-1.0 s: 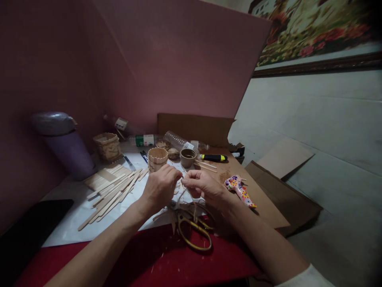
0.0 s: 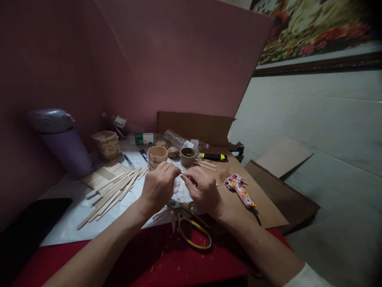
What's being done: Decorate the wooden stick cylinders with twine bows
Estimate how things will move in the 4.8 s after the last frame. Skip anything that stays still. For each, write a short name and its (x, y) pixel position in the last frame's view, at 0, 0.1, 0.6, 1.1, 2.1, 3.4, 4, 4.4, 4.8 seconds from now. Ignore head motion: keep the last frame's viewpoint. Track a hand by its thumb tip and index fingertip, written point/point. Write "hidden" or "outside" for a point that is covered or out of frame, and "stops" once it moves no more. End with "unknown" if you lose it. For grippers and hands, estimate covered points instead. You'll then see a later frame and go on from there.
length of tan twine: (181, 177) (181, 178) (182, 183) (183, 179) (183, 179) (183, 182) (182, 179) (180, 171) (176, 166)
left hand: (177, 172)/(179, 176) (177, 172)/(179, 176) (184, 175)/(180, 179) (186, 175)/(180, 178) (186, 173)/(178, 176) (185, 175)/(178, 171) (185, 176)/(181, 172) (178, 169)/(174, 162) (166, 161)/(162, 153)
right hand: (184, 178)/(182, 181) (185, 179)/(181, 181) (184, 179)/(183, 185) (186, 178)/(186, 186) (186, 174)/(187, 177) (188, 180)/(185, 184) (186, 182)/(181, 184) (185, 178)/(190, 181) (173, 198)/(184, 199)

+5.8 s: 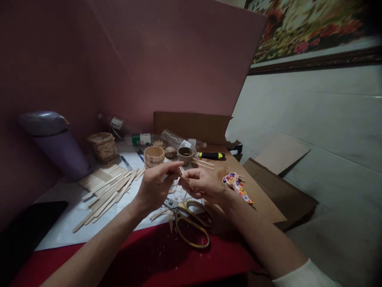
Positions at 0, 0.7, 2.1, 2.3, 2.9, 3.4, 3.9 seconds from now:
length of tan twine: (181, 175) (182, 177) (180, 183) (179, 183) (180, 183) (181, 183) (183, 180)
left hand: (178, 174)/(185, 165) (179, 173)/(183, 167) (183, 171)/(177, 179) (183, 170)/(176, 179) (183, 171)/(176, 178) (183, 176)/(176, 172) (186, 181)/(182, 176)
right hand: (182, 183)/(183, 185) (185, 177)/(186, 180) (180, 178)/(184, 181) (182, 179)/(183, 183) (181, 177)/(183, 183) (183, 178)/(180, 179) (183, 175)/(183, 179)

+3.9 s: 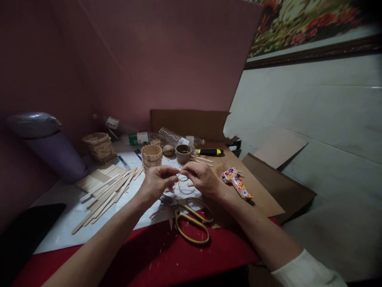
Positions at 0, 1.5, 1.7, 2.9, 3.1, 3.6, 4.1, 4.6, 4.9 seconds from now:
left hand: (184, 178)/(180, 173) (174, 171)/(172, 173) (176, 172)/(172, 173) (178, 177)/(185, 176) (177, 176)/(181, 175) (183, 174)/(177, 170) (185, 177)/(181, 177) (183, 177)/(178, 180) (182, 181)/(177, 183)
right hand: (181, 172)/(181, 176) (179, 188)/(179, 190) (179, 188)/(177, 188) (180, 173)/(181, 176) (180, 172)/(181, 175) (181, 171)/(182, 173) (183, 174)/(180, 175) (185, 171)/(182, 173) (189, 169)/(186, 173)

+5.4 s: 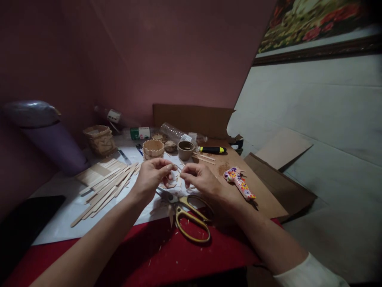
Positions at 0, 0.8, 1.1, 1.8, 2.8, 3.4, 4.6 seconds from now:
length of tan twine: (178, 168) (179, 175) (181, 175) (180, 180) (182, 175) stops
left hand: (177, 167)/(175, 169) (183, 170)/(178, 171) (181, 172)/(179, 173) (182, 177)/(176, 182) (182, 177)/(185, 175) (184, 176)/(177, 172) (182, 177)/(180, 174)
right hand: (181, 176)/(182, 182) (176, 172)/(179, 179) (178, 177)/(186, 177) (183, 179)/(182, 180) (183, 178)/(185, 178) (184, 176)/(183, 178) (186, 174)/(182, 174)

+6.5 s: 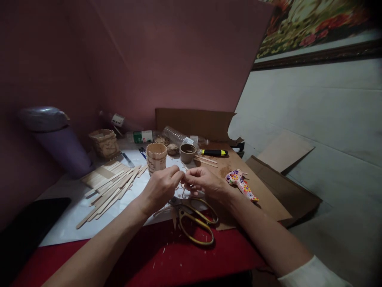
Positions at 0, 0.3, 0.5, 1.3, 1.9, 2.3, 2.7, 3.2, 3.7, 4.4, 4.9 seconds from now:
length of tan twine: (184, 179) (186, 180) (185, 178) (182, 182) (182, 182) (182, 175) (189, 172) (182, 173) (186, 172) (185, 175) (183, 175)
left hand: (179, 176)/(181, 182) (179, 177)/(181, 183) (180, 178)/(181, 184) (183, 178)/(179, 176) (180, 188)/(177, 185) (182, 176)/(179, 177) (182, 177)/(182, 176) (175, 172)/(178, 175) (178, 175)/(181, 182) (185, 176)/(183, 172) (183, 177)/(177, 169)
right hand: (183, 178)/(186, 186) (185, 175)/(185, 184) (185, 180)/(188, 185) (187, 180)/(183, 183) (187, 177)/(184, 183) (187, 175)/(183, 174) (191, 165)/(189, 163) (184, 178)/(191, 192) (186, 165)/(189, 171) (186, 176)/(191, 178) (185, 176)/(189, 177)

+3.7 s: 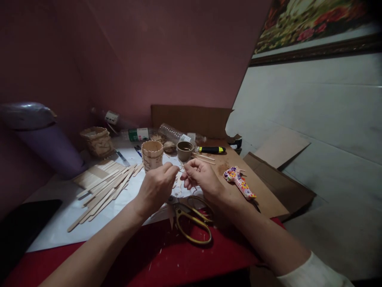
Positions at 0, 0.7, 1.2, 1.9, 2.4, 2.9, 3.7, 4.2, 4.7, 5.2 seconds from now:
length of tan twine: (182, 171) (181, 174) (180, 174) (175, 176) (181, 173) (181, 176) (181, 171) (186, 179) (192, 181) (184, 180)
left hand: (175, 174)/(178, 181) (182, 175)/(179, 170) (180, 176)/(174, 167) (171, 165)/(172, 166) (176, 176)/(182, 174) (182, 177)/(179, 180) (175, 173)/(175, 178) (177, 177)/(180, 181) (172, 176)/(177, 181) (179, 178)/(180, 181)
right hand: (182, 164)/(186, 169) (182, 174)/(187, 176) (181, 175)/(186, 176) (181, 176)/(184, 178) (182, 174)/(184, 176) (183, 174)/(183, 178) (184, 172)/(186, 181) (186, 173)/(183, 175) (211, 156)/(205, 155) (178, 173)/(179, 180)

